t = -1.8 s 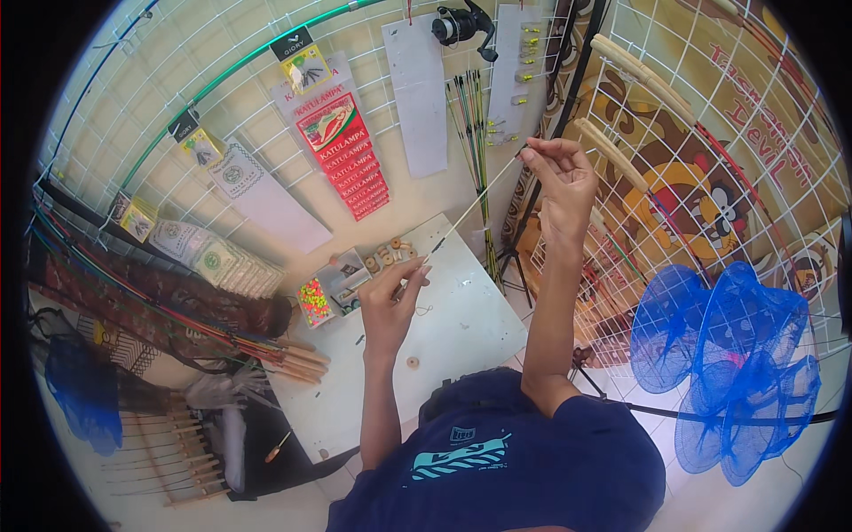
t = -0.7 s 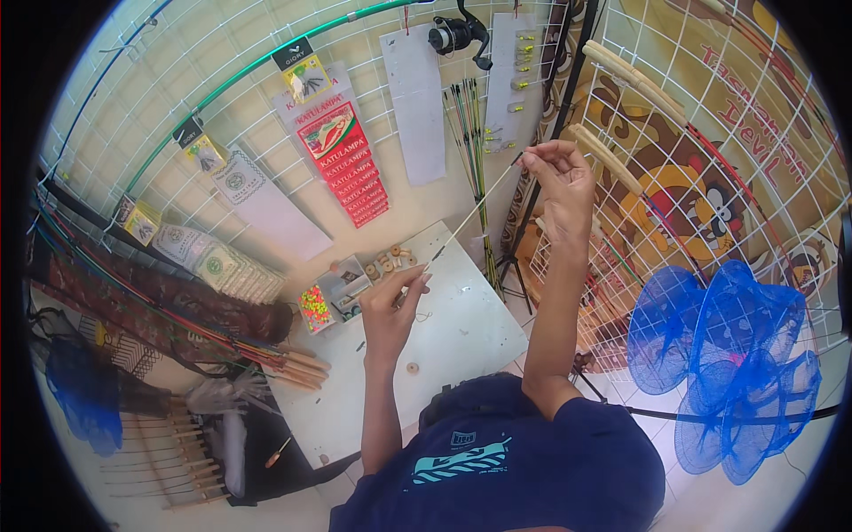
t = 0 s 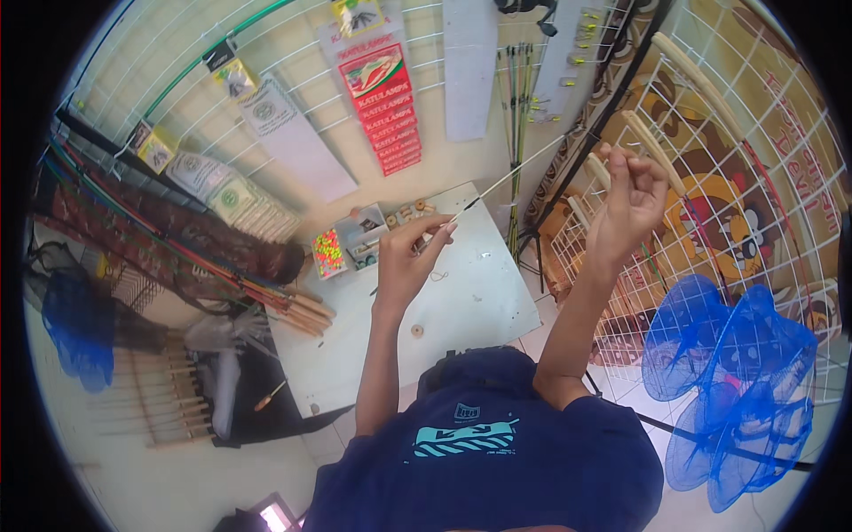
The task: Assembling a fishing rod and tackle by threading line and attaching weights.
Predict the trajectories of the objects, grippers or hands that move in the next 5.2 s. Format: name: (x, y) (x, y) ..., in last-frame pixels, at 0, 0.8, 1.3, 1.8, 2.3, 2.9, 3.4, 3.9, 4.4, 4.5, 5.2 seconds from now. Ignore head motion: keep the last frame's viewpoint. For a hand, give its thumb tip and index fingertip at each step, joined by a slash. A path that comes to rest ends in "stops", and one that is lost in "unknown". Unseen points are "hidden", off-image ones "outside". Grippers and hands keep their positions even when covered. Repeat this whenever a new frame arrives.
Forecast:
thin pale fishing rod with wooden handle: (410, 255) (382, 310) (372, 331) (362, 342) (364, 348) (348, 357) (347, 356) (347, 355) (345, 357) (346, 356) (357, 356)
small wooden line spool: (417, 330) hidden hidden hidden hidden hidden (361, 375) (355, 388) (370, 338) (372, 339) (328, 364)
left hand: (449, 229)/(448, 221) (440, 275)/(437, 270) (417, 305)/(417, 299) (398, 325)/(401, 321) (393, 333)/(397, 328) (387, 373)/(378, 362) (378, 368)/(365, 368) (343, 385)/(348, 386) (364, 326)/(371, 328) (362, 329)/(370, 332) (405, 327)/(403, 320)
right hand: (613, 157)/(630, 163) (556, 213)/(556, 212) (535, 240)/(536, 238) (516, 260)/(514, 255) (492, 284)/(490, 282) (481, 288)/(479, 286) (476, 286)/(474, 284) (474, 285)/(471, 283) (472, 283)/(470, 282) (472, 284)/(471, 283) (445, 303)/(445, 300)

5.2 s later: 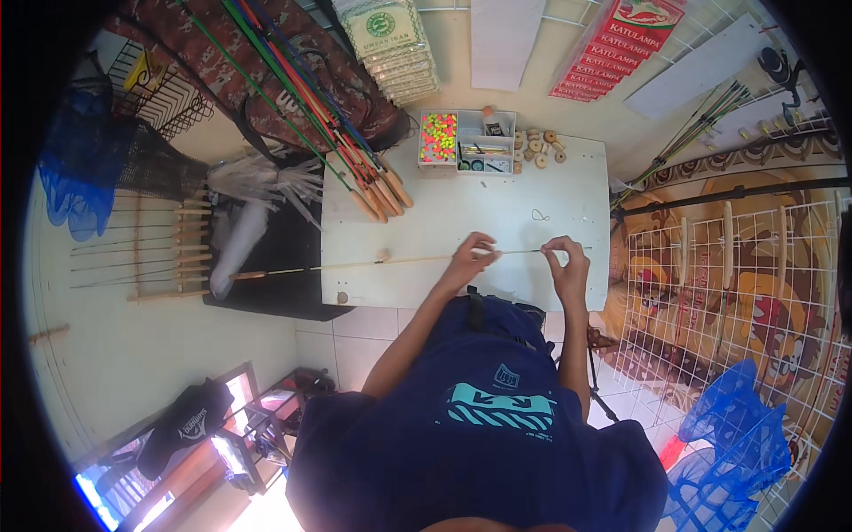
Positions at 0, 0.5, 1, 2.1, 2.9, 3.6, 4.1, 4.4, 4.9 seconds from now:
left hand: (489, 252)/(485, 242) (397, 254)/(387, 242) (411, 240)/(402, 227) (510, 256)/(507, 254) (503, 247)/(503, 247) (436, 156)/(430, 145) (434, 157)/(430, 151) (434, 155)/(430, 153) (429, 149)/(430, 145)
right hand: (547, 250)/(549, 248) (536, 253)/(537, 250) (527, 257)/(529, 253) (517, 261)/(522, 252) (513, 254)/(514, 252) (522, 249)/(522, 247) (527, 244)/(527, 243) stops

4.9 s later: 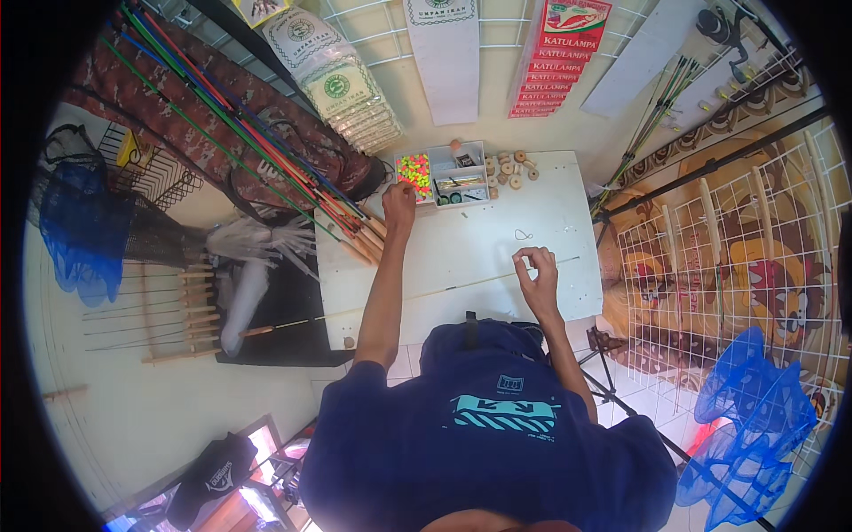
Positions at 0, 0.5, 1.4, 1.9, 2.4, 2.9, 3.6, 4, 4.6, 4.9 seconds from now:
small neon yellow bead float: (410, 189) (471, 232) (507, 265) (508, 266) (509, 267) (517, 271) (533, 273) (543, 274) (561, 256) (566, 252)
left hand: (410, 191)/(410, 186) (461, 234)/(463, 229) (505, 271)/(509, 262) (503, 267)/(510, 265) (503, 265)/(512, 264) (514, 275)/(519, 266) (521, 274)/(519, 272) (522, 262)/(517, 260) (529, 236)/(522, 236) (510, 223)/(508, 224)
right hand: (516, 262)/(516, 260) (521, 264)/(522, 263) (526, 274)/(527, 271) (521, 275)/(523, 271) (522, 274)/(524, 270) (523, 273)/(527, 268) (528, 283)/(529, 277) (547, 280)/(547, 274) (568, 261)/(567, 256) (573, 255)/(572, 252)

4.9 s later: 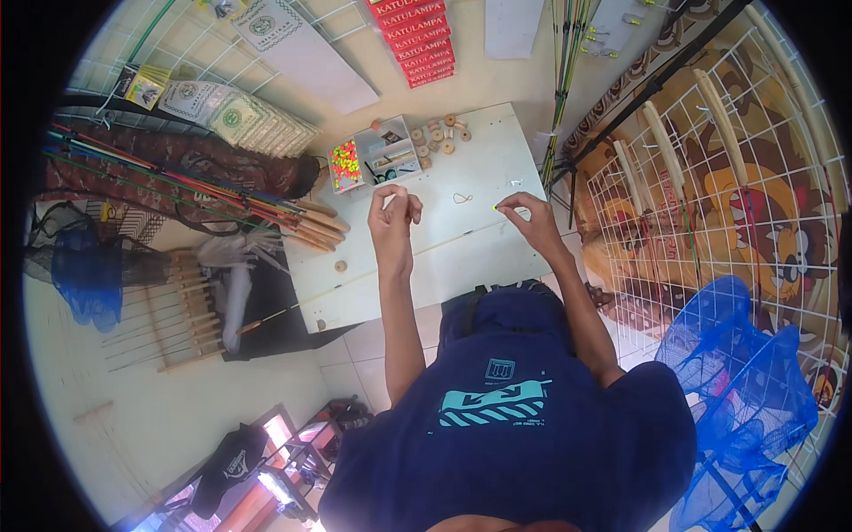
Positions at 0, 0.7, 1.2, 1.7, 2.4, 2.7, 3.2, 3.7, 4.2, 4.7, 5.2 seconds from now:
small neon yellow bead float: (495, 207) (493, 208) hidden hidden (479, 239) (481, 232) (476, 232) (479, 231) (487, 229) hidden hidden
left hand: (404, 192)/(406, 193) (475, 197)/(474, 196) (466, 187)/(467, 188) (474, 185)/(475, 189) (485, 194)/(485, 200) (479, 190)/(482, 196) (480, 187)/(482, 194) (490, 186)/(489, 193) (493, 192)/(499, 200) (499, 202)/(497, 199) (492, 184)/(481, 171)

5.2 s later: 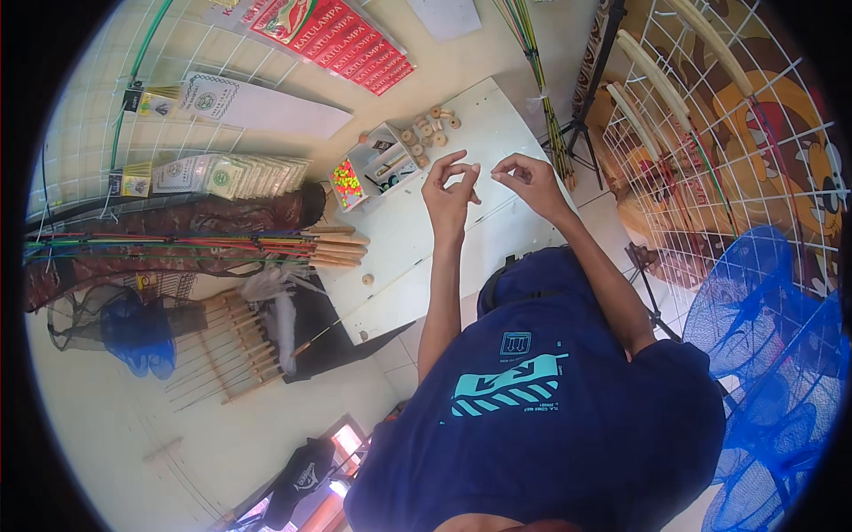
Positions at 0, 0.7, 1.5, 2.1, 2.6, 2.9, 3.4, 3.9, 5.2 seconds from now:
small neon yellow bead float: hidden hidden (519, 178) (526, 186) (532, 194) hidden hidden hidden (523, 173)
left hand: (477, 169)/(465, 157) (444, 155)/(429, 145) (414, 157)/(397, 154) (491, 193)/(486, 188) (478, 210)/(464, 198) (478, 236)/(464, 225) (466, 235)/(462, 231) (447, 235)/(446, 230) (393, 254)/(392, 250)
right hand: (496, 179)/(496, 174) (510, 176)/(506, 179) (519, 176)/(516, 178) (515, 181)/(505, 168) (528, 169)/(524, 168) (572, 137)/(574, 123) (581, 154)/(583, 144) (563, 164)/(564, 155) (496, 204)/(496, 195)

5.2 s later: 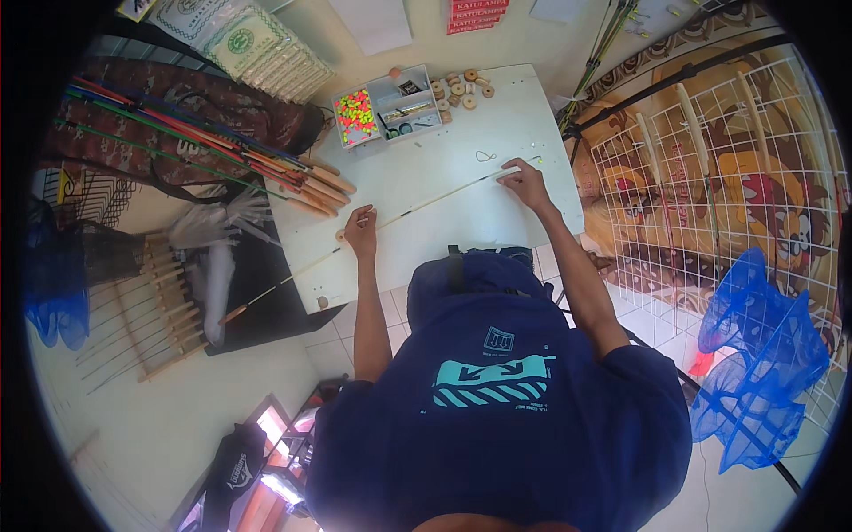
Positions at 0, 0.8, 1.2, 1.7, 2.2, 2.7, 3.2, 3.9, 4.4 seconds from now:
thin pale fishing rod with wooden handle: (377, 229) (377, 229) (377, 229) (377, 229) (377, 229) (377, 229) (373, 232) (360, 241) (355, 243)
small neon yellow bead float: (539, 160) hidden hidden hidden hidden hidden hidden hidden (578, 133)
left hand: (373, 210)/(370, 206) (490, 179)/(489, 161) (505, 186)/(508, 185) (509, 199)/(506, 192) (496, 182)/(492, 179) (477, 194)/(476, 176) (478, 185)/(476, 184) (471, 176)/(463, 179) (456, 182)/(444, 182)

